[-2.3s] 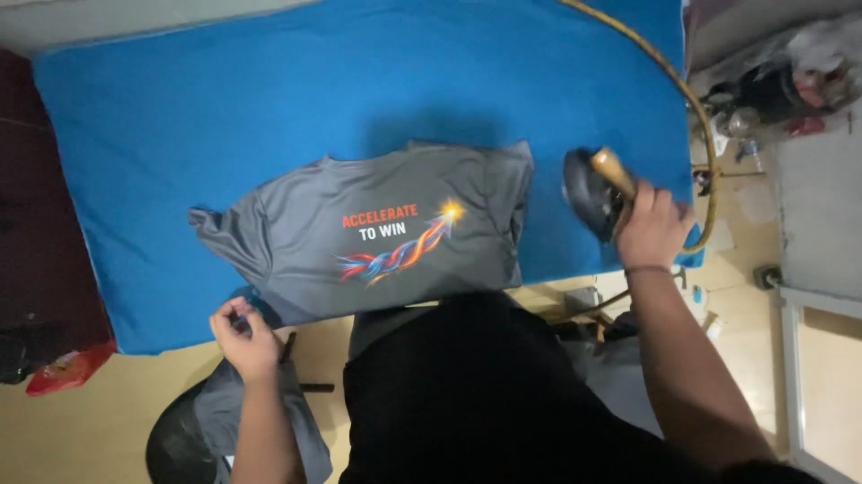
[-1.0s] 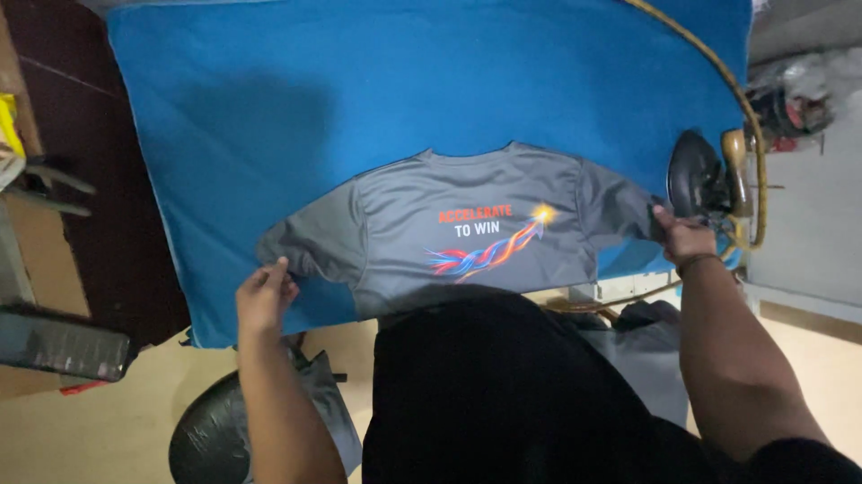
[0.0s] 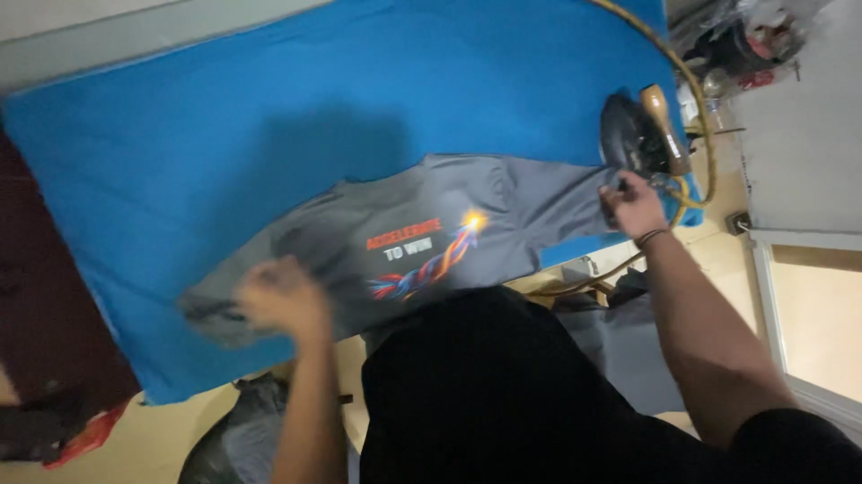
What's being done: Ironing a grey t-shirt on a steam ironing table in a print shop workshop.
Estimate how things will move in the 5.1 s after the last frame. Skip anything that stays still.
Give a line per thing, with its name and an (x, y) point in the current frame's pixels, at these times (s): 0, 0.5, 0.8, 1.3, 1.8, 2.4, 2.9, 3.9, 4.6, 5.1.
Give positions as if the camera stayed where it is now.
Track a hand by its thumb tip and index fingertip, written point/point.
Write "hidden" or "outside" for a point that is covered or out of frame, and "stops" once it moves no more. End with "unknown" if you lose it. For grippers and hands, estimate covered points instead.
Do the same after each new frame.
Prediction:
black steam iron with wooden handle: (641, 137) (641, 137) (641, 137) (641, 137) (641, 137) (535, 180) (537, 238) (473, 203) (389, 208) (383, 188)
grey printed t-shirt: (411, 249) (341, 256) (326, 255) (313, 266) (316, 265) (312, 259) (311, 252) (411, 264) (420, 258) (447, 232)
left hand: (290, 261)/(274, 265) (469, 156)/(465, 146) (464, 158)/(461, 150) (461, 156)/(452, 151) (466, 153)/(456, 149) (462, 152)/(450, 146) (457, 156)/(446, 147) (330, 201)/(320, 195) (336, 184)/(325, 178) (246, 250)/(219, 248)
right hand: (600, 193)/(612, 178) (572, 199)/(579, 180) (560, 201)/(578, 160) (559, 200)/(578, 170) (537, 191)/(572, 144) (545, 207)/(525, 165) (547, 259)/(547, 243) (488, 221)/(489, 209) (404, 222)/(404, 217) (386, 194)/(394, 192)

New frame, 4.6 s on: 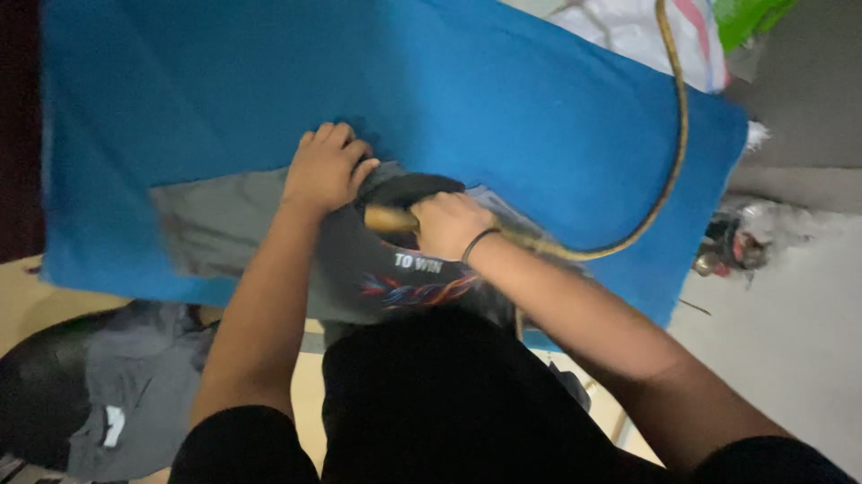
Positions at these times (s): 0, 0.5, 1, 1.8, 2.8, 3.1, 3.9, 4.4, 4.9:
black steam iron with wooden handle: (411, 211) (412, 187) (366, 184) (476, 264) (579, 242) stops
grey printed t-shirt: (404, 266) (439, 256) (429, 254) (446, 248) (467, 460) outside outside (437, 322) (437, 322)
left hand: (369, 163)/(359, 152) (241, 189)/(212, 175) (277, 235)/(260, 236) (320, 219)/(311, 196) unknown
right hand: (426, 233)/(425, 227) (420, 198)/(427, 198) (369, 203)/(372, 200) (491, 295)/(489, 278) outside outside outside outside outside

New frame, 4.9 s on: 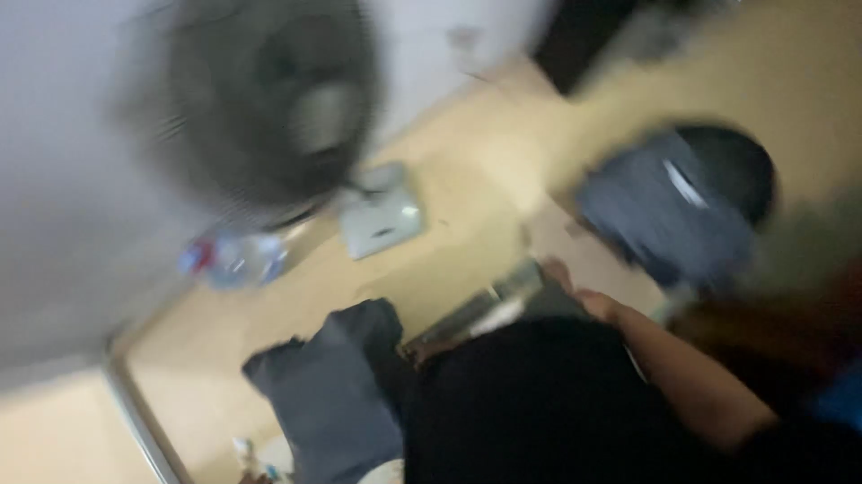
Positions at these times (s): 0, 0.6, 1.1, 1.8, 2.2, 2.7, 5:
grey printed t-shirt: (667, 215) (599, 177) (597, 155) (553, 460) outside outside outside
left hand: (341, 461)/(339, 455) (518, 325)/(507, 313) (467, 365)/(463, 358) (416, 441)/(395, 396) outside outside unknown
right hand: (571, 289)/(574, 288) (623, 198)/(625, 182) (643, 143)/(644, 141) (443, 475)/(417, 483) outside outside outside

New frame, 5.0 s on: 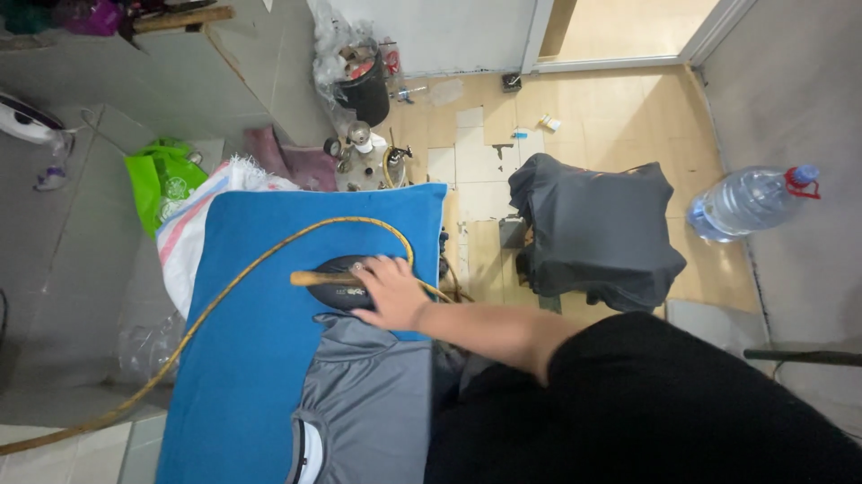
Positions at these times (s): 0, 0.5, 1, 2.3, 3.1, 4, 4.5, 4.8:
black steam iron with wooden handle: (345, 282) (351, 240) (352, 246) (352, 246) (352, 246) (352, 246) (382, 309) (364, 366)
grey printed t-shirt: (370, 417) (370, 417) (345, 438) outside outside outside outside outside
right hand: (358, 314)/(357, 274) (356, 239)/(358, 226) (346, 323)/(342, 311) (332, 365)/(322, 332) (344, 376)/(331, 338) (343, 377)/(308, 333) (367, 378)/(344, 369) (349, 425)/(339, 421)

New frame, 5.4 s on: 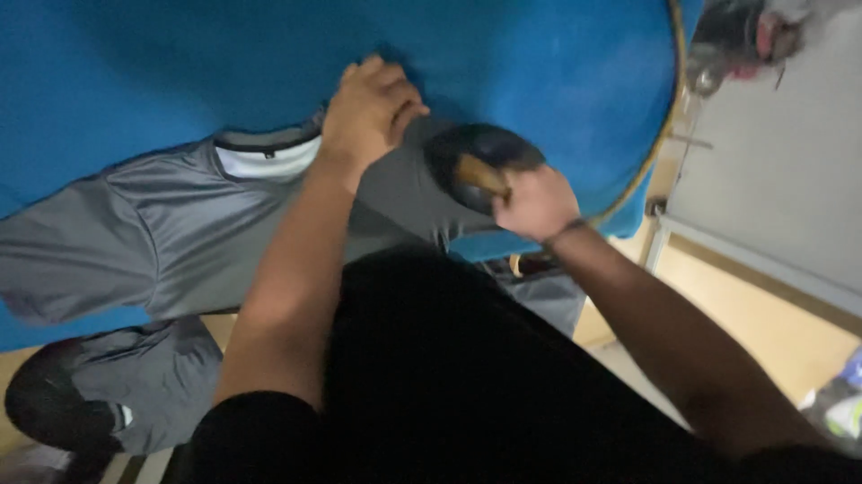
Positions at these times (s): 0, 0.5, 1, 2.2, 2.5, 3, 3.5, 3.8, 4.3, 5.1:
black steam iron with wooden handle: (485, 169) (444, 137) (412, 161) (325, 168) (329, 205) (320, 198) (372, 275) (372, 291) (309, 252) (258, 242)
grey printed t-shirt: (256, 229) (310, 221) (335, 235) (317, 245) (321, 266) (360, 252) (380, 269) (378, 260) (350, 293) (325, 284)
left hand: (422, 112)/(411, 108) (371, 120)/(357, 106) (309, 134)/(297, 121) (255, 128)/(231, 130) (253, 113)/(234, 121) (165, 240)/(127, 237) (168, 315)/(163, 317) (191, 318)/(194, 304) (100, 332)/(76, 312) (88, 323)/(85, 284)
right hand: (496, 209)/(508, 202) (454, 173)/(461, 161) (419, 193)/(423, 178) (351, 188)/(349, 183) (359, 219)/(356, 212) (352, 215)/(350, 208) (410, 280)/(399, 269) (406, 297)/(399, 284) (347, 260)/(345, 253) (295, 249)/(289, 240)

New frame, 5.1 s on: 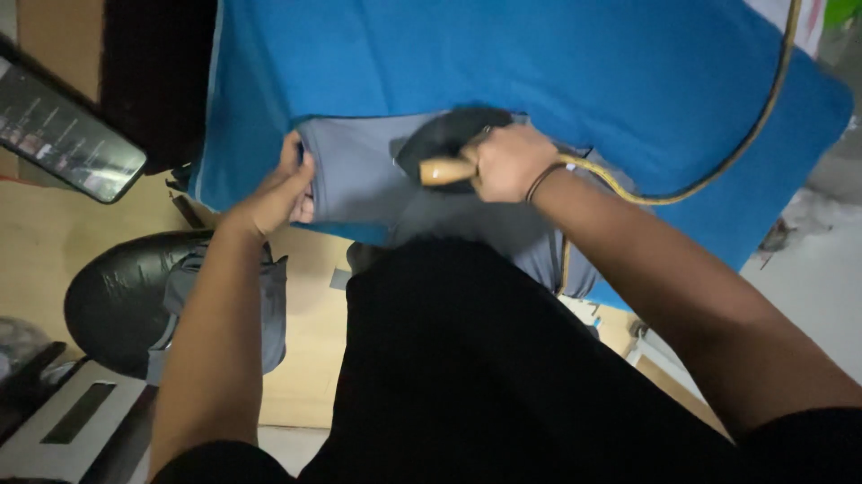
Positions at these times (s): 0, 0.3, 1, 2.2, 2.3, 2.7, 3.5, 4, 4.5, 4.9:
black steam iron with wooden handle: (458, 152) (426, 136) (417, 208) (652, 200) (652, 230) (785, 211) (815, 243) stops
grey printed t-shirt: (471, 215) (469, 207) (509, 193) (514, 211) (517, 203) (541, 197) (507, 169) (531, 140) (556, 111) (553, 112)
left hand: (321, 149)/(301, 125) (344, 188)/(303, 131) (334, 214)/(330, 134) (332, 228)/(329, 120) (330, 230)/(328, 124) (336, 216)/(321, 111) (378, 38)/(364, 29) (403, 51)/(379, 2) (414, 195)/(414, 149) (425, 204)/(406, 201)
right hand: (480, 172)/(471, 165) (450, 162)/(446, 155) (440, 230)/(437, 227) (628, 205)/(633, 191) (626, 243)/(628, 225) (720, 211)/(726, 210) (721, 183)/(730, 174) (695, 157)/(708, 158) (606, 279)/(631, 275) (647, 275)/(658, 269)

